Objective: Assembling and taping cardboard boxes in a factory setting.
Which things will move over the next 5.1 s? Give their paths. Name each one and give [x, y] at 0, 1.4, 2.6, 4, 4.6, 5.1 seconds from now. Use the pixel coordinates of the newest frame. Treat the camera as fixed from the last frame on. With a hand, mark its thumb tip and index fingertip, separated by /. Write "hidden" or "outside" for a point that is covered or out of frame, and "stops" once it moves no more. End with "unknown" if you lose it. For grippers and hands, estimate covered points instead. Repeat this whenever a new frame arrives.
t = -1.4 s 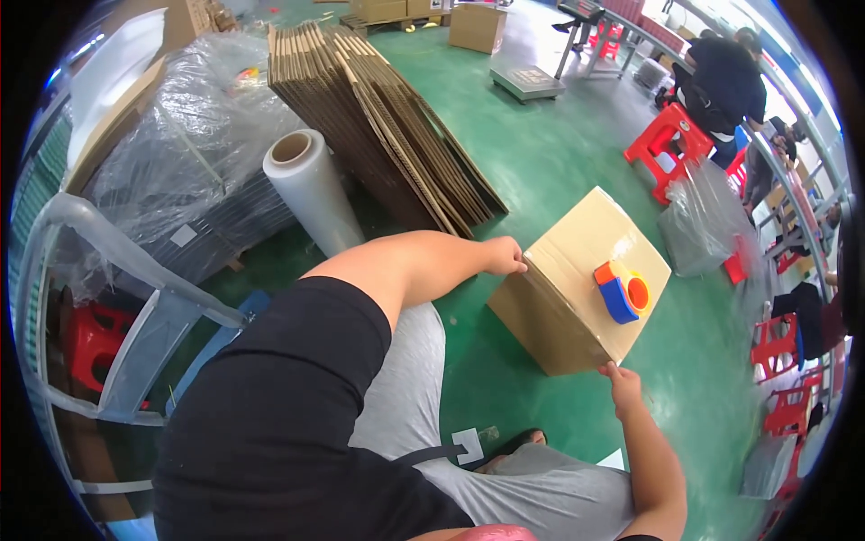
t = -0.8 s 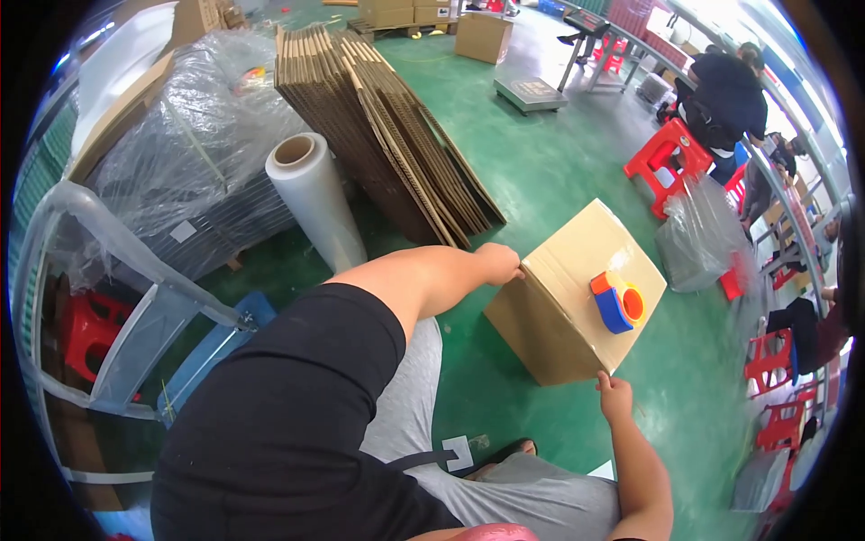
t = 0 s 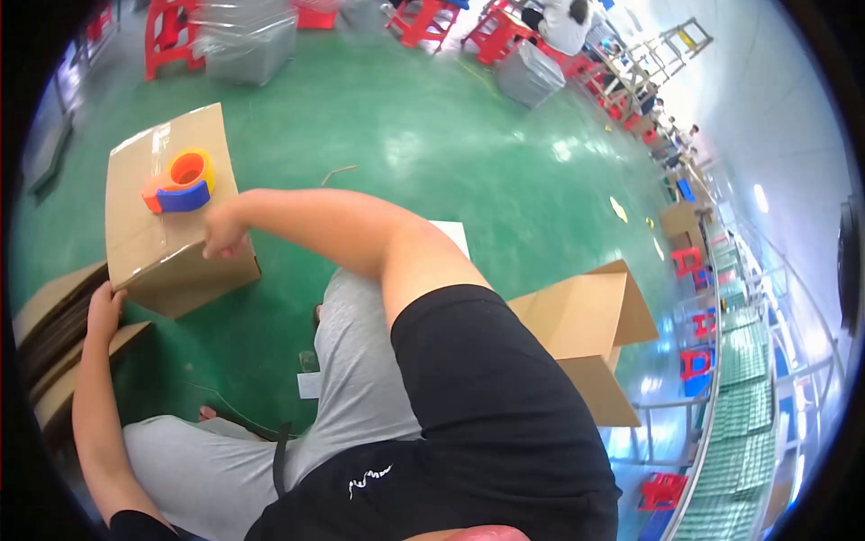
blue and orange tape dispenser: [181, 185] [282, 31] [218, 120] [207, 144] [169, 171] [95, 193]
brown cardboard box: [176, 216] [125, 79] [211, 264] [228, 285] [203, 297] [193, 302]
left hand: [132, 277]/[130, 271] [61, 233]/[65, 210] [245, 332]/[249, 322] [239, 287]/[204, 262] [168, 185]/[175, 192] [92, 198]/[94, 201]
right hand: [223, 248]/[234, 242] [302, 53]/[283, 59] [246, 123]/[246, 124] [243, 137]/[237, 140] [216, 152]/[196, 184] [269, 235]/[263, 229]

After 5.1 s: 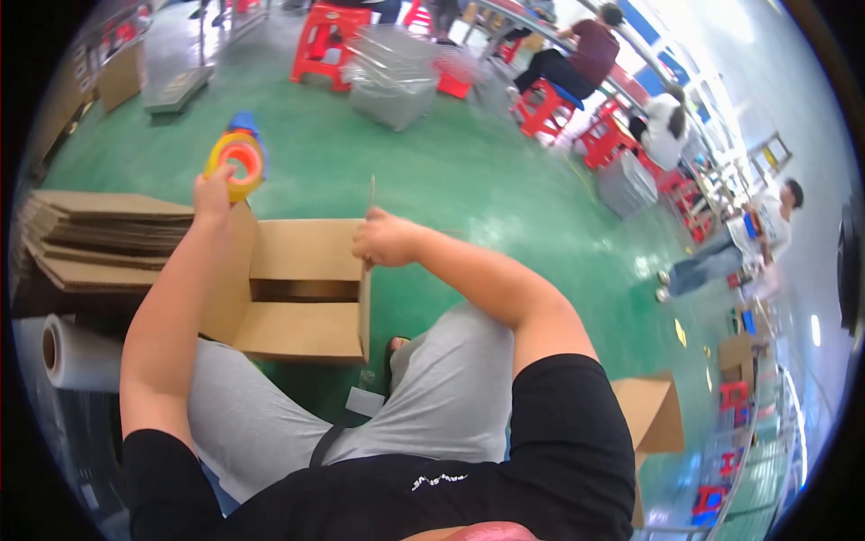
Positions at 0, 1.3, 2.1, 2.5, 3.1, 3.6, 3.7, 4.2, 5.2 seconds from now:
blue and orange tape dispenser: [238, 160] [268, 175] [292, 232] [318, 265] [320, 259] [314, 269] [311, 271] [306, 268] [300, 258]
brown cardboard box: [295, 288] [694, 466] [697, 436] [695, 410] hidden hidden hidden hidden hidden
left hand: [230, 162]/[227, 165] [256, 178]/[251, 172] [279, 228]/[279, 217] [299, 271]/[299, 260] [311, 268]/[304, 246] [306, 275]/[304, 249] [303, 275]/[301, 249] [296, 272]/[296, 245] [296, 264]/[291, 239]
right hand: [374, 263]/[370, 256] [768, 451]/[764, 468] [785, 393]/[783, 396] [700, 217]/[695, 212] [603, 120]/[594, 108] [611, 178]/[604, 160] [617, 192]/[611, 174] [640, 249]/[636, 231] unknown

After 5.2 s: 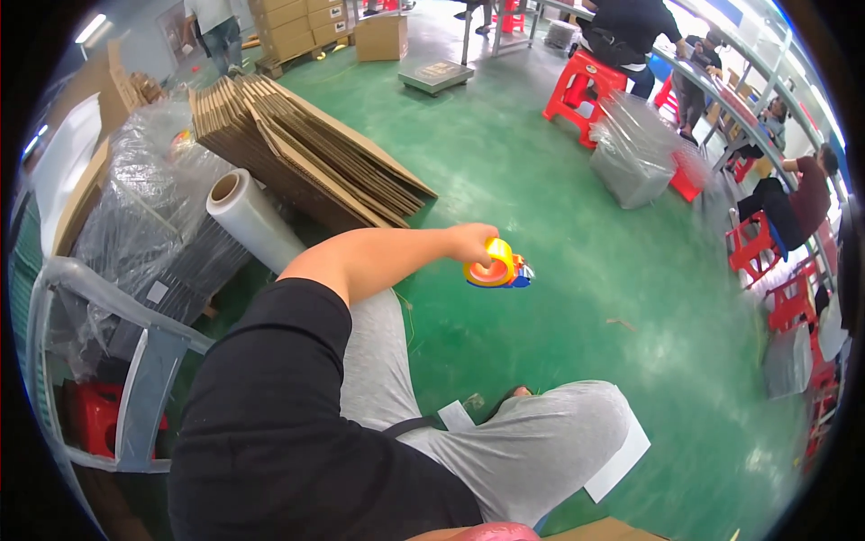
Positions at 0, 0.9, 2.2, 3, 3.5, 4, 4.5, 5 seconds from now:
blue and orange tape dispenser: [497, 266] [500, 236] [483, 217] [511, 247] [600, 264] [604, 238] [607, 252] [753, 349]
brown cardboard box: [605, 533] [605, 533] [597, 508] [582, 522] hidden hidden hidden hidden
brown cardboard box: hidden hidden hidden hidden hidden [324, 136] [389, 130] [558, 297]
left hand: [492, 269]/[498, 246] [491, 226]/[502, 214] [477, 211]/[482, 206] [502, 241]/[506, 235] [570, 260]/[576, 238] [449, 166]/[438, 146] [401, 122]/[395, 121] [518, 201]/[498, 191]

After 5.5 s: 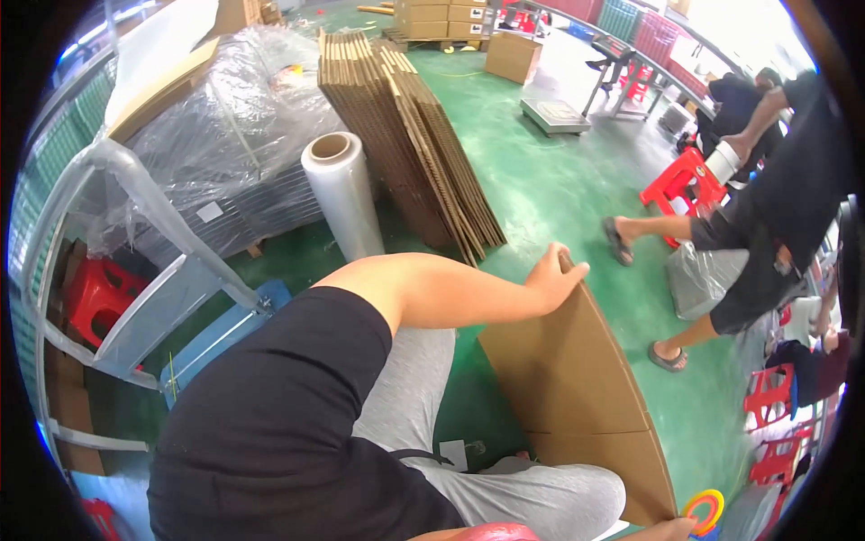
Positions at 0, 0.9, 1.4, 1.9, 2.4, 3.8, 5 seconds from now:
blue and orange tape dispenser: [703, 515] [710, 483] [656, 404] [601, 341] [690, 321] [595, 347] [604, 357]
brown cardboard box: [581, 392] [605, 362] [574, 353] [584, 376] [546, 361] [564, 346] [566, 344]
left hand: [576, 260]/[556, 246] [572, 242]/[564, 233] [531, 239]/[535, 228] [521, 326]/[519, 321] [500, 394]/[506, 367] [559, 277]/[547, 239] [555, 297]/[548, 284]
right hand: [690, 512]/[685, 515] [704, 477]/[704, 472] [657, 410]/[676, 392] [604, 351]/[621, 335] [681, 346]/[700, 338] [597, 353]/[612, 354] [619, 362]/[629, 364]

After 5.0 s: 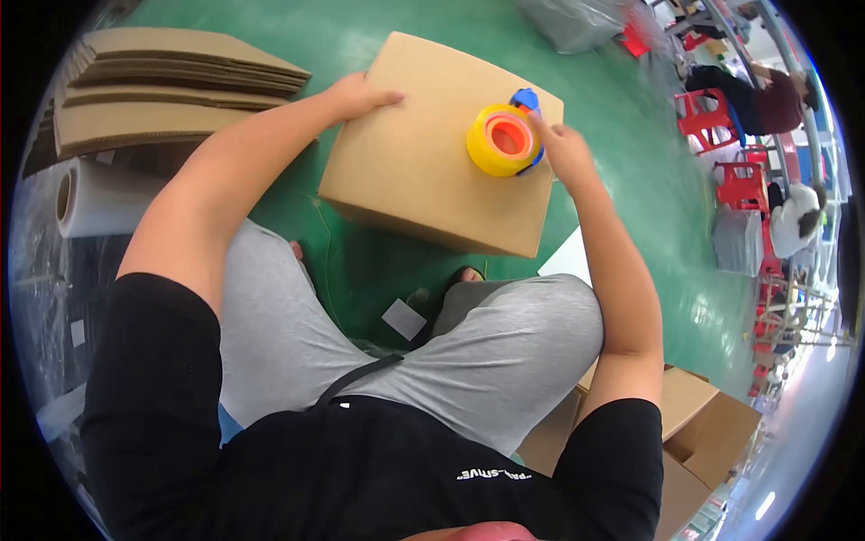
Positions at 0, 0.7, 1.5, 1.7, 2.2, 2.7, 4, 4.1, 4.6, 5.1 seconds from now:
blue and orange tape dispenser: [508, 135] [515, 130] [520, 126] [515, 130] [476, 123] [468, 119] [579, 175] [606, 191] [571, 194] [578, 203]
left hand: [402, 97]/[389, 86] [423, 96]/[399, 81] [402, 72]/[406, 80] [362, 71]/[365, 83] [337, 73]/[341, 86] [369, 99]/[371, 103] [399, 56]/[364, 73] [390, 59]/[367, 68] [401, 56]/[363, 72] [392, 62]/[373, 83]
right hand: [531, 134]/[545, 131] [533, 140]/[537, 102] [542, 141]/[542, 104] [540, 140]/[534, 104] [504, 125]/[496, 96] [498, 125]/[494, 97] [606, 195]/[583, 157] [629, 214]/[611, 178] [582, 208]/[573, 183] [583, 200]/[580, 179]

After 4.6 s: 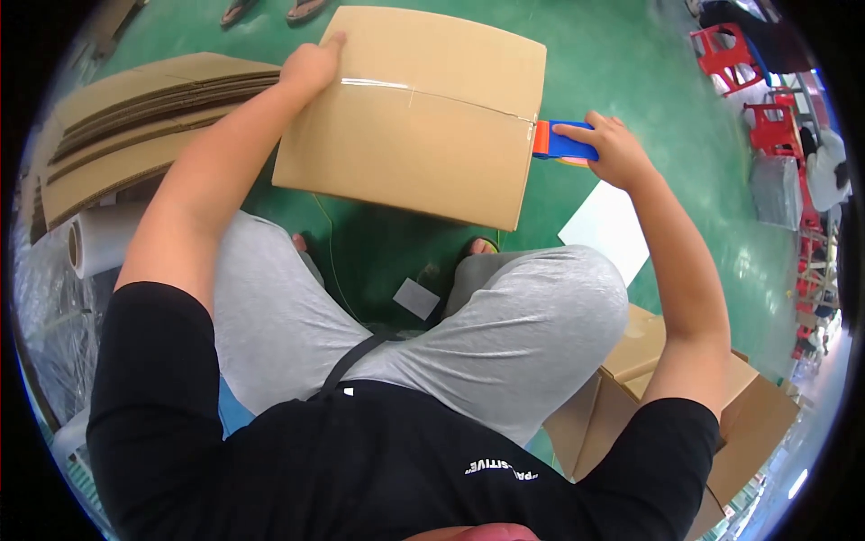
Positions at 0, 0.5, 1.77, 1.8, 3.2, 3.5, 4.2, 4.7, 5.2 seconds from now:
blue and orange tape dispenser: [565, 142] [579, 151] [486, 72] [484, 72] [510, 98] [515, 111] [525, 135] [505, 129] [525, 130]
brown cardboard box: [412, 119] [413, 114] [421, 73] stops
left hand: [343, 33]/[316, 58] [337, 41]/[329, 66] [416, 103]/[412, 82] [422, 101]/[415, 83] [336, 50]/[335, 51] [310, 72]/[314, 73] [306, 87]/[308, 84] [306, 90]/[308, 91] [313, 84]/[312, 86]
right hand: [581, 157]/[564, 129] [583, 147]/[577, 124] [531, 88]/[501, 16] [532, 90]/[502, 17] [568, 124]/[562, 69] [573, 136]/[552, 76] [556, 150]/[533, 96] [551, 147]/[526, 97] [559, 155]/[546, 99]

